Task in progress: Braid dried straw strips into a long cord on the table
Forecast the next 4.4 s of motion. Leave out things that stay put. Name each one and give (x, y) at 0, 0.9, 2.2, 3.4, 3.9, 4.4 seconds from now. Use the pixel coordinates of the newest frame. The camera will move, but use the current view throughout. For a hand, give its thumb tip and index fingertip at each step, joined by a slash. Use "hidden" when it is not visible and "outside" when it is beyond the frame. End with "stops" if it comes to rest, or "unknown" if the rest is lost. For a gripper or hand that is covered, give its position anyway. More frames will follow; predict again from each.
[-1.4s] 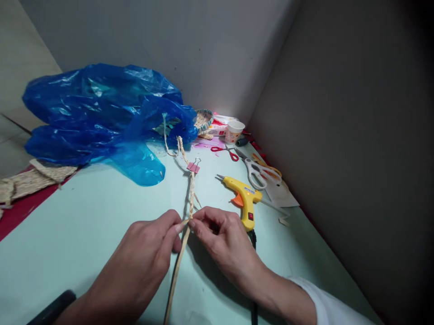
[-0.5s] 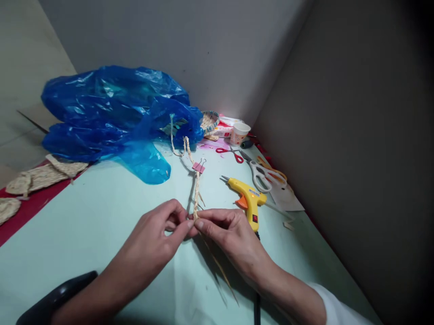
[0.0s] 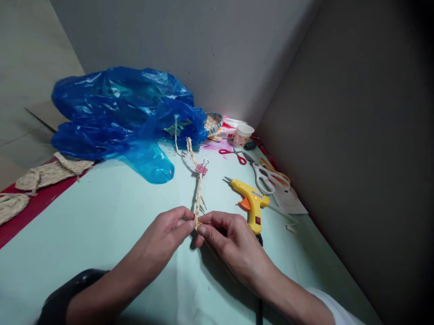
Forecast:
left hand: (199, 220)/(197, 230) (198, 224)/(192, 238) (201, 246)/(202, 264) (199, 229)/(191, 243) (205, 231)/(195, 234) (181, 221)/(182, 232)
right hand: (199, 224)/(194, 241) (196, 265)/(194, 274) (199, 220)/(189, 233) (199, 256)/(196, 262) unknown

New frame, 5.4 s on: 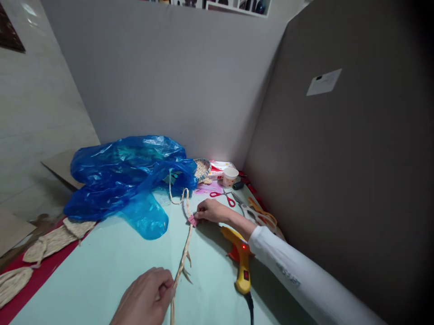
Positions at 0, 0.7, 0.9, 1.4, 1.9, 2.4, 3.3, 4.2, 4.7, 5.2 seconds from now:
braided straw cord: (186, 249) (185, 239) (183, 232) (193, 215) (193, 212) (190, 215) (185, 217) (186, 224) (176, 220) (176, 220)
pink binder clip: (193, 219) (191, 210) (190, 206) (198, 194) (203, 208) (196, 215) (190, 215) (191, 219) (193, 224) (193, 224)
left hand: (171, 282)/(168, 300) (171, 268)/(163, 287) (172, 260)/(164, 277) (182, 234)/(180, 244) (183, 232)/(182, 240) (185, 235)/(184, 244) (182, 235)/(181, 245) (179, 243)/(182, 251) (170, 221)/(172, 223) (125, 183)/(122, 183)
right hand: (196, 217)/(198, 221) (191, 208)/(193, 210) (191, 203)/(193, 206) (196, 192)/(200, 195) (201, 202)/(207, 204) (193, 210)/(200, 211) (189, 209)/(189, 214) (194, 222)/(193, 219) (183, 195)/(182, 195) (142, 184)/(138, 179)

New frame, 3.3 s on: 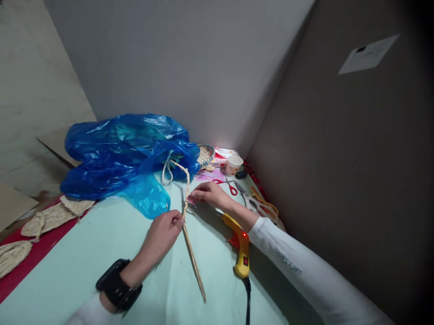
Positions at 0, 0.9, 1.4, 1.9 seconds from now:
braided straw cord: (186, 201) (187, 209) (178, 204) (178, 204)
pink binder clip: (191, 200) (193, 204) (194, 209) (194, 209)
left hand: (183, 219)/(182, 228) (180, 227)/(183, 234) (171, 204)/(173, 207) (124, 164)/(121, 164)
right hand: (191, 194)/(191, 198) (195, 207)/(194, 204) (185, 180)/(184, 180) (142, 166)/(137, 160)

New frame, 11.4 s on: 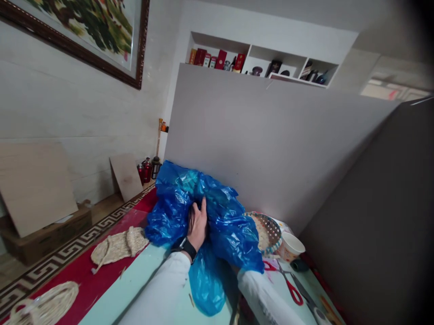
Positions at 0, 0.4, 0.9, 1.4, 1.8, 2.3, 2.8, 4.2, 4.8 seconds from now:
blue plastic bag: (205, 217) (203, 217) (197, 213) (192, 211) (211, 236) stops
left hand: (197, 218)/(204, 198) (196, 217)/(200, 198) (200, 212)/(199, 197) (204, 220)/(206, 195) (252, 231)/(252, 220) unknown

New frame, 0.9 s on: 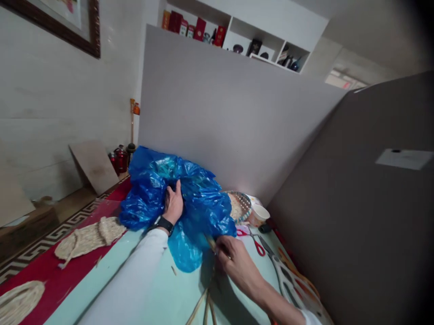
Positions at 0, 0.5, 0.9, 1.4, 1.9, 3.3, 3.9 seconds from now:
blue plastic bag: (178, 197) (171, 195) (188, 214) stops
wide dried corn husk: hidden (299, 293) outside outside outside outside outside
left hand: (181, 195)/(179, 181) (184, 202)/(185, 178) (224, 204)/(225, 195) outside outside outside outside

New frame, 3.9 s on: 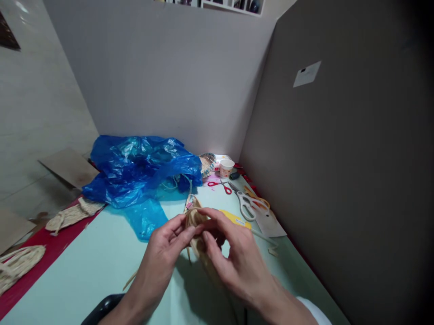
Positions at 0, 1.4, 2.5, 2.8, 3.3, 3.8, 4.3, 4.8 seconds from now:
wide dried corn husk: (205, 257) (211, 282) (210, 291) (204, 276) (199, 260) (188, 255) (191, 257) (191, 280)
left hand: (200, 225)/(205, 214) (198, 228)/(202, 233) (199, 229)/(200, 241) (212, 249)/(214, 240) (202, 234)/(206, 229) (192, 225)/(196, 220) (197, 222)/(196, 217) (205, 232)/(198, 235)
right hand: (206, 235)/(196, 212) (197, 232)/(205, 239) (199, 234)/(204, 243) (208, 219)/(213, 228) (205, 231)/(202, 223) (204, 228)/(202, 230) (203, 225)/(204, 233) (196, 234)/(200, 234)

